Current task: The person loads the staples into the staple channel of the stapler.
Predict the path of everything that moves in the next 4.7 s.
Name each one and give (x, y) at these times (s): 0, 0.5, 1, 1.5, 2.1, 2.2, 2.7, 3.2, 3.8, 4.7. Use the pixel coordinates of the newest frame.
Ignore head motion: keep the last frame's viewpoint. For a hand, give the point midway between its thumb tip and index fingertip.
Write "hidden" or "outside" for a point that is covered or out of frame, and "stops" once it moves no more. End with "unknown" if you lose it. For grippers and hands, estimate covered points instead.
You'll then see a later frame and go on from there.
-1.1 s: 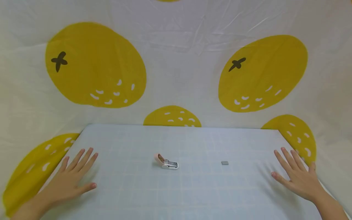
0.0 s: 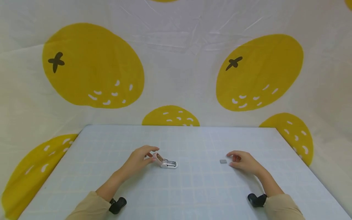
silver strip of staples: (223, 161) (223, 161) (223, 162) (223, 163) (222, 161) (220, 161) (212, 157) (197, 155) (182, 157) (173, 161)
right hand: (229, 162) (226, 163) (226, 164) (226, 165) (224, 163) (223, 162) (215, 159) (199, 156) (184, 159) (175, 163)

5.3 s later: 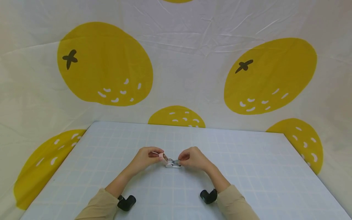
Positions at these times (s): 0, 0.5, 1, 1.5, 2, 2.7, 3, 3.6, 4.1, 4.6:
left hand: (162, 157) (162, 157) (162, 158) (162, 157) (163, 157) (167, 157) (171, 156) (177, 160) stops

